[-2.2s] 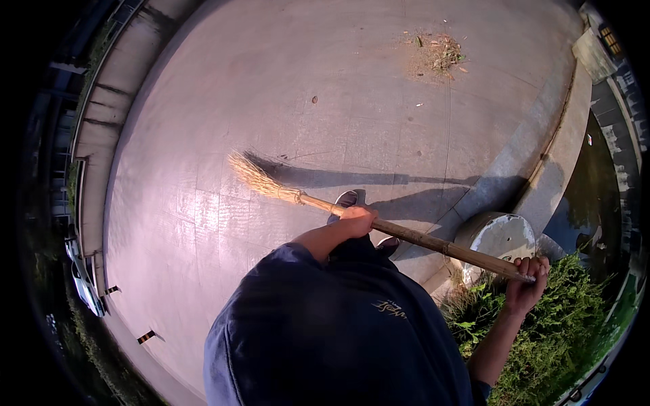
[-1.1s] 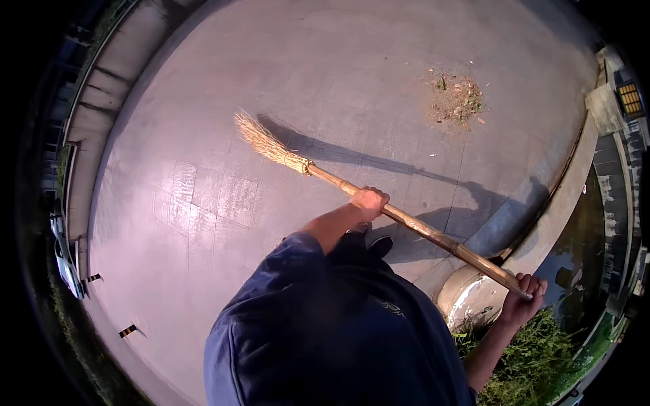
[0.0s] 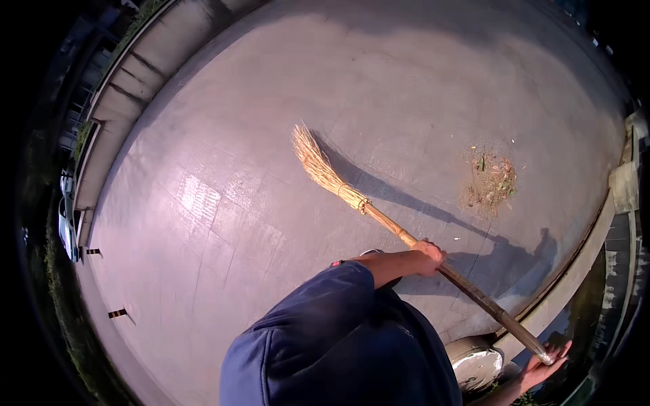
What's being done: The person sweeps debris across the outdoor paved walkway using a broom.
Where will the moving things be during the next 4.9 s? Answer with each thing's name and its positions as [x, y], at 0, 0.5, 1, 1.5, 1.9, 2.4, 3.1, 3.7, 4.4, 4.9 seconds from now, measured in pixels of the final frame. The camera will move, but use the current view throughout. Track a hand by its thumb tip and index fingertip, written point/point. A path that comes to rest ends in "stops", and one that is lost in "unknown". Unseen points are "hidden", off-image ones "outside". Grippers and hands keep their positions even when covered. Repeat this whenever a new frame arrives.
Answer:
bamboo-handled straw broom: [404, 236] [349, 225] [487, 143] [398, 150] [317, 127] [444, 16] [295, 39] outside [269, 12] outside
left hand: [467, 275]/[467, 270] [334, 225]/[333, 220] [499, 191]/[503, 190] [380, 168]/[379, 164] [299, 154]/[300, 152] [452, 44]/[456, 41] [293, 74]/[292, 72] outside [263, 45]/[264, 47] outside
right hand: [569, 376]/[576, 362] [483, 266]/[484, 253] [585, 373]/[596, 356] [546, 208]/[546, 196] [422, 101]/[422, 96] outside/[560, 2] outside unknown

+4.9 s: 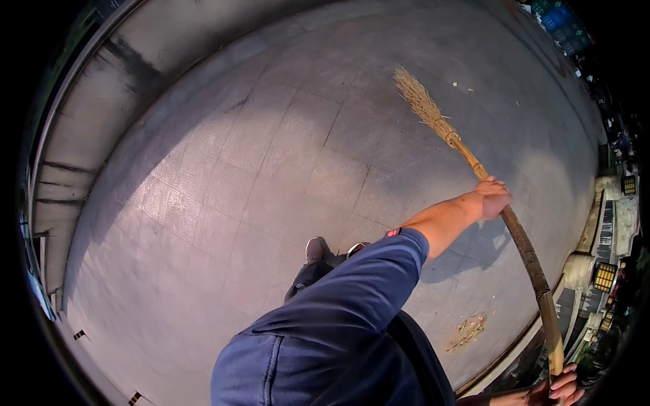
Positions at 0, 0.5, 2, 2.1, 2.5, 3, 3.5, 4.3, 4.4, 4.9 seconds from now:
bamboo-handled straw broom: [479, 173] [326, 192] [197, 165] [187, 167] [175, 147] [286, 59] [187, 157] [112, 184] [120, 165] [158, 120]
left hand: [496, 212]/[500, 209] [316, 201]/[314, 196] [212, 184]/[212, 183] [201, 191]/[201, 190] [192, 167]/[195, 164] [330, 79]/[331, 80] [200, 170]/[202, 168] [131, 194]/[132, 193] [139, 172]/[142, 170] [178, 123]/[181, 121]
right hand: [562, 405]/[565, 398] [499, 209]/[491, 201] [287, 84]/[287, 87] [252, 88]/[255, 91] [218, 70]/[225, 72] unknown

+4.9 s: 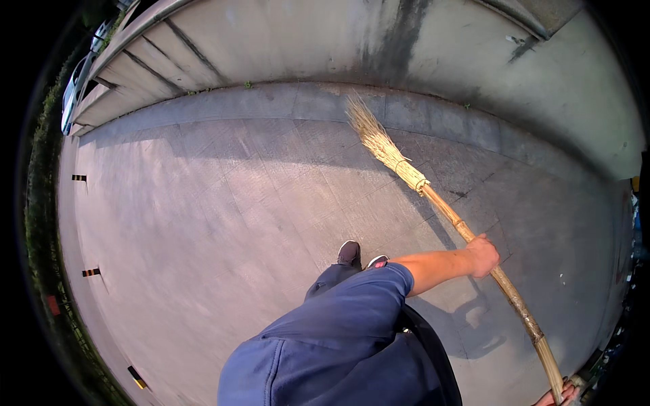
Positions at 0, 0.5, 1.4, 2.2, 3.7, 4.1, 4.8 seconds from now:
bamboo-handled straw broom: [464, 231] [320, 195] [492, 259] [463, 229] [549, 247] [566, 260] [580, 246]
left hand: [485, 269]/[486, 266] [297, 187]/[298, 187] [494, 305]/[493, 303] [428, 222]/[431, 221] [543, 278]/[545, 276] [546, 262]/[549, 258] [589, 270]/[589, 268]

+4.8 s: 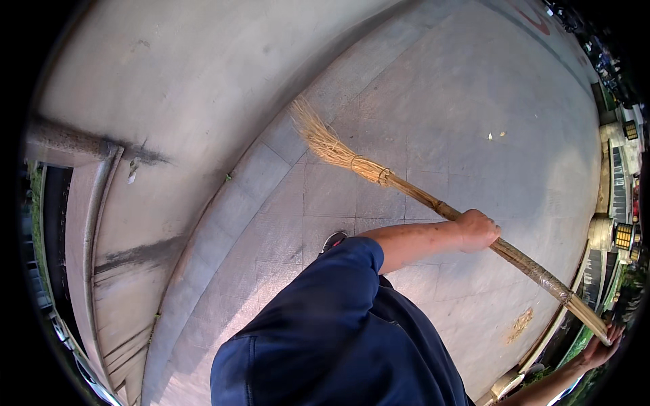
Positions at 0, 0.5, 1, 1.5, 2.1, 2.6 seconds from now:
bamboo-handled straw broom: [447, 211] [487, 218] [515, 217] [538, 201] [533, 253] [551, 220]
left hand: [486, 241]/[485, 237] [456, 220]/[457, 212] [482, 214]/[483, 207] [496, 187]/[498, 182] [483, 239]/[488, 230] [517, 194]/[522, 191]

